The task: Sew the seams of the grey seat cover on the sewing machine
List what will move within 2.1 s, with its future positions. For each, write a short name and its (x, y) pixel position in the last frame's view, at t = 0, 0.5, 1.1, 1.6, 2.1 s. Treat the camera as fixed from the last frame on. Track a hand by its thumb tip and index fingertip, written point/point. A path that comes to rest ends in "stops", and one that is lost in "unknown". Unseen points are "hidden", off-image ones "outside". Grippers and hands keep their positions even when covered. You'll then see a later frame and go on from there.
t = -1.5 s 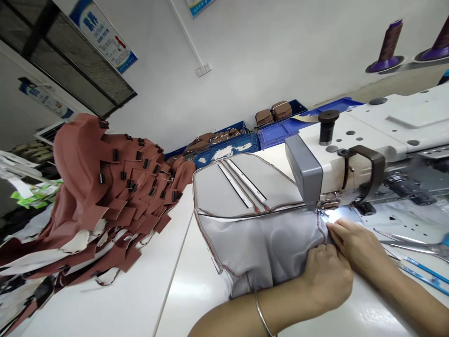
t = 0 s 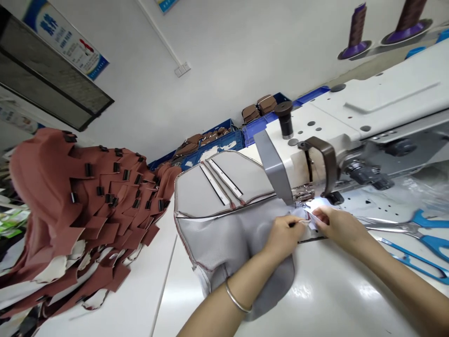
left hand: (304, 224)/(312, 226) (315, 242)/(318, 241) (320, 249)/(318, 242) (319, 240)/(315, 228) (314, 233)/(311, 221)
right hand: (318, 221)/(315, 220) (321, 221)/(320, 227) (316, 225)/(318, 233) (323, 217)/(311, 218) (323, 213)/(314, 212)

